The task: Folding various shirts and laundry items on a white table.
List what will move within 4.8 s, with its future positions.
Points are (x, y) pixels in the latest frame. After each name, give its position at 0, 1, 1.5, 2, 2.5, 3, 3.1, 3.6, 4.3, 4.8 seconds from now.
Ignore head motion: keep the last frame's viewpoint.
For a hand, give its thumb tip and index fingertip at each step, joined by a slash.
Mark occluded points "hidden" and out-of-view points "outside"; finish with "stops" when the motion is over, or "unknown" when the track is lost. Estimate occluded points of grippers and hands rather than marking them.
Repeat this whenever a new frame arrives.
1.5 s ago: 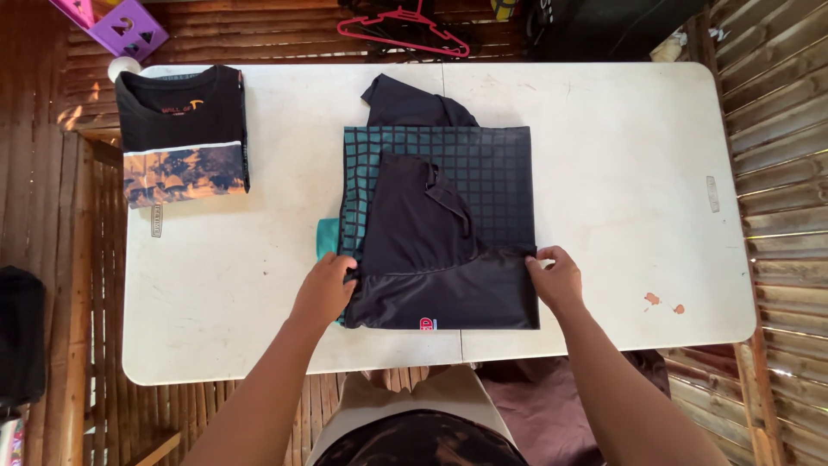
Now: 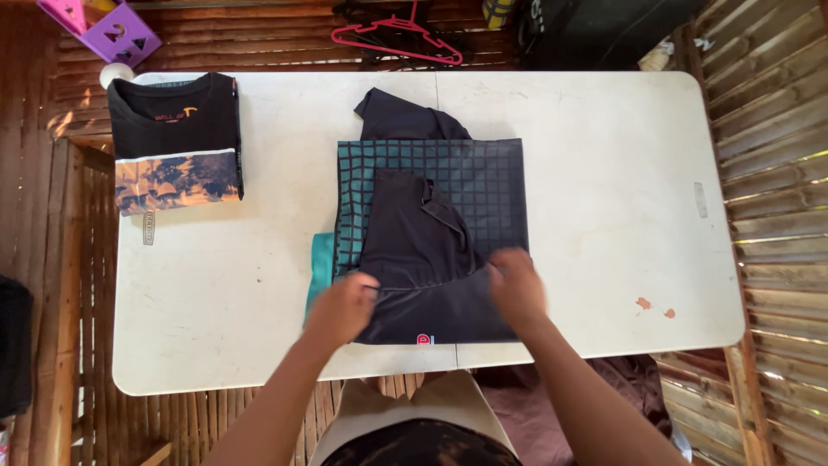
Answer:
left hand: (370, 291)/(370, 281) (379, 244)/(392, 276) (389, 269)/(399, 274) (385, 265)/(386, 274) (387, 275)/(377, 268) (385, 294)/(381, 282) (380, 285)/(366, 266) (397, 304)/(375, 298) (365, 274)/(351, 273) (341, 367)/(331, 347)
right hand: (491, 268)/(496, 262) (465, 284)/(473, 280) (444, 264)/(457, 249) (451, 288)/(475, 282) (462, 273)/(485, 255) (470, 311)/(463, 276) (469, 307)/(460, 268) (459, 311)/(456, 285) (466, 294)/(476, 263) (521, 332)/(546, 328)

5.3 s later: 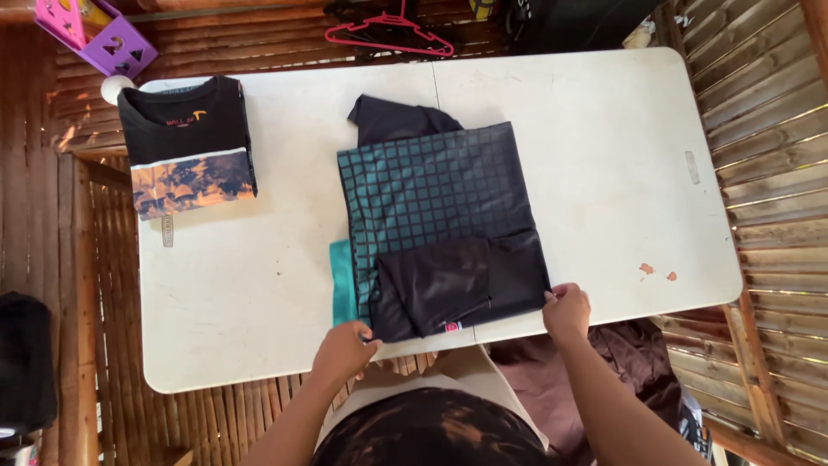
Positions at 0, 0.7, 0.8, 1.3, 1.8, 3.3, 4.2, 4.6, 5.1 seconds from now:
navy polo shirt with teal collar and grid pattern: (440, 229) (440, 217) (441, 218) (443, 205) (451, 245) (447, 251) (451, 252) (444, 251) (443, 249)
left hand: (376, 342)/(370, 339) (360, 161)/(323, 158) (371, 160)/(332, 159) (374, 146)/(361, 123) (385, 277)/(396, 262) (404, 267)/(386, 270) (351, 220)/(348, 199) (346, 213)/(348, 207) (399, 275)/(387, 278)
right hand: (544, 294)/(557, 291) (512, 122)/(523, 114) (505, 114)/(520, 109) (522, 123)/(522, 121) (543, 248)/(543, 245) (468, 233)/(482, 232) (473, 221)/(484, 203) (500, 203)/(511, 189) (475, 247)/(485, 229)

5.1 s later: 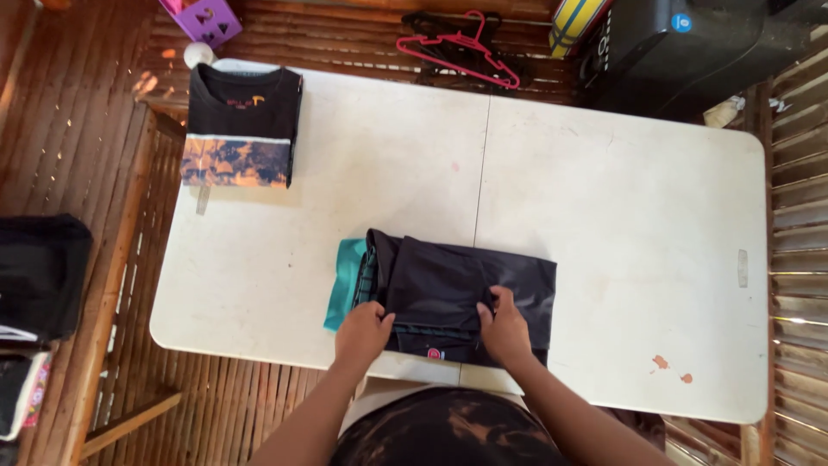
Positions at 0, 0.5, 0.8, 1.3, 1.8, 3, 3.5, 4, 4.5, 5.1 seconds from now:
left hand: (395, 313)/(383, 312) (355, 336)/(343, 333) (361, 356)/(353, 340) (374, 330)/(369, 325) (393, 336)/(382, 337) (410, 327)/(385, 326) (400, 317)/(386, 308) (407, 314)/(410, 289) (424, 309)/(425, 278) (428, 284)/(423, 270)
right hand: (480, 306)/(496, 290) (540, 307)/(565, 304) (536, 351)/(548, 360) (490, 322)/(506, 312) (478, 302)/(487, 301) (477, 328)/(494, 320) (475, 304)/(489, 306) (476, 294)/(484, 279) (511, 301)/(534, 287) (478, 307)/(486, 281)

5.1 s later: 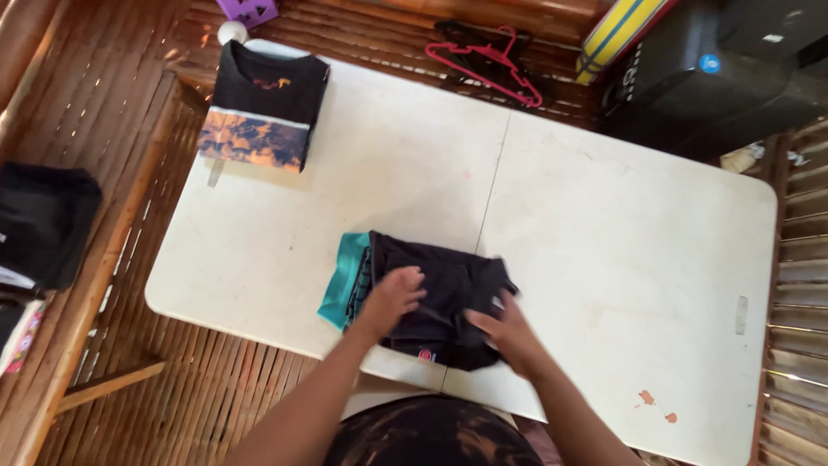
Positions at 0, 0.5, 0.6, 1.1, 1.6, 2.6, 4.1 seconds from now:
navy polo shirt with teal collar and grid pattern: (433, 300) (393, 288) (388, 288) (385, 284) (390, 281) (436, 219) (257, 113)
left hand: (421, 284)/(418, 269) (365, 289)/(365, 266) (351, 290)/(351, 268) (344, 286)/(338, 275) (390, 280)/(384, 261) (331, 191)/(380, 178) (283, 157)/(286, 127)
right hand: (470, 314)/(481, 288) (421, 301)/(423, 281) (412, 311)/(413, 284) (377, 332)/(386, 268) (381, 296)/(390, 263) (476, 223)/(474, 204) (303, 151)/(313, 122)

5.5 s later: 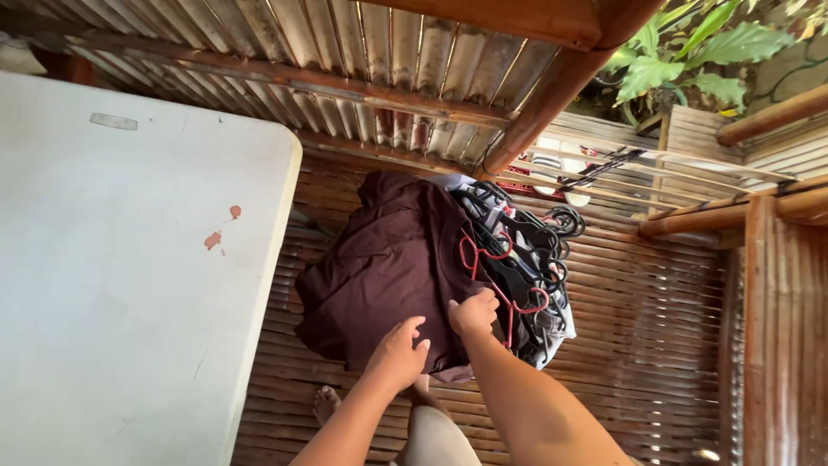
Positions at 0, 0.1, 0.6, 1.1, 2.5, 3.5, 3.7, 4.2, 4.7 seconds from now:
maroon shirt: (388, 272) (387, 274) (386, 278) (365, 262) outside outside outside outside outside
red plastic hanger: (505, 304) (504, 304) (485, 277) (509, 247) hidden hidden hidden hidden hidden
left hand: (426, 342)/(419, 317) (426, 340)/(421, 316) (414, 265)/(401, 212) (413, 269)/(394, 239) unknown
right hand: (451, 302)/(482, 294) (449, 304)/(475, 297) (467, 300)/(465, 280) (518, 272)/(536, 218) unknown

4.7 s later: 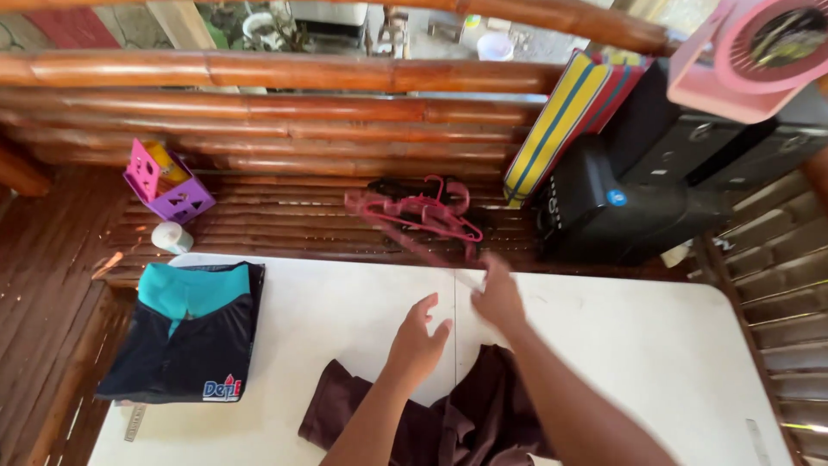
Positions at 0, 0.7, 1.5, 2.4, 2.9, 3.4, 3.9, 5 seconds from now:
maroon shirt: (446, 427) (439, 457) (442, 454) outside outside outside outside outside
left hand: (448, 324)/(431, 296) (326, 389)/(320, 391) outside outside outside outside outside outside
right hand: (477, 290)/(487, 256) (537, 366)/(543, 361) outside outside outside outside outside outside

